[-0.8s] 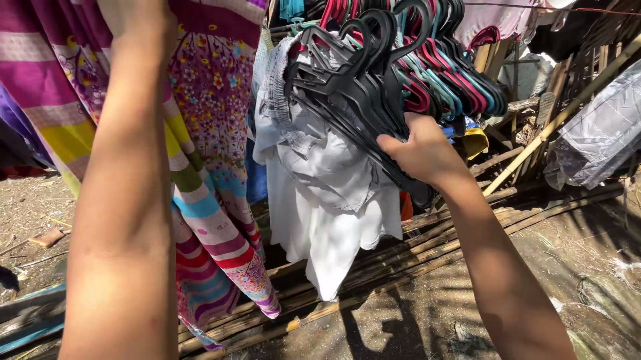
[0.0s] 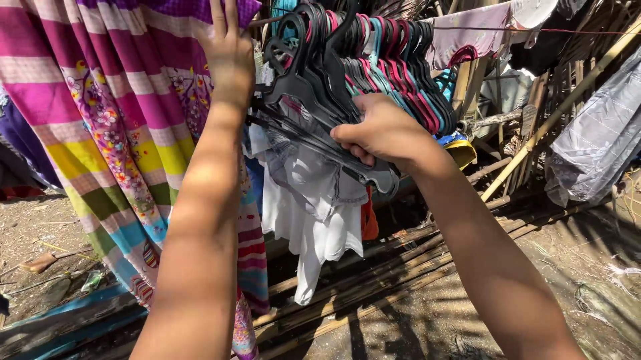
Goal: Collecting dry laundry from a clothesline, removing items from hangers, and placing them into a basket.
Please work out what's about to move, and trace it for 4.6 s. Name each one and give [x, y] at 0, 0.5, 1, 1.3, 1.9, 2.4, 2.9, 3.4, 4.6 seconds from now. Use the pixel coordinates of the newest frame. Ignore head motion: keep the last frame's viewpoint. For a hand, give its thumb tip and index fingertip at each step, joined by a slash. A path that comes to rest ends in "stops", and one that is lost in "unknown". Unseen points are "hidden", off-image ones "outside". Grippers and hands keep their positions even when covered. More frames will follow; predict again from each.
bunch of black plastic hangers: [316, 100] [307, 79] [299, 62] [294, 61] [279, 65] [254, 94] stops
colorful striped floral blanket: [145, 135] [149, 138] [163, 144] stops
bunch of pink, teal and black hangers: [396, 75] [396, 75] [396, 75] [396, 75] [396, 75] [454, 69] [466, 88] [444, 80] [447, 80]
left hand: [245, 42]/[248, 22] [227, 62]/[220, 42] [288, 61]/[294, 76] [312, 86]/[303, 79] [306, 113]/[282, 70] [374, 124]/[376, 77] [353, 121]/[354, 94] [352, 112]/[357, 79] [362, 94]/[357, 85]
right hand: [335, 135]/[344, 128] [314, 99]/[323, 100] [290, 47]/[290, 70] [298, 51]/[293, 59] [296, 77]/[297, 73] [374, 88]/[388, 68] [399, 96]/[422, 72] [383, 98]/[404, 71] [377, 94]/[387, 73]

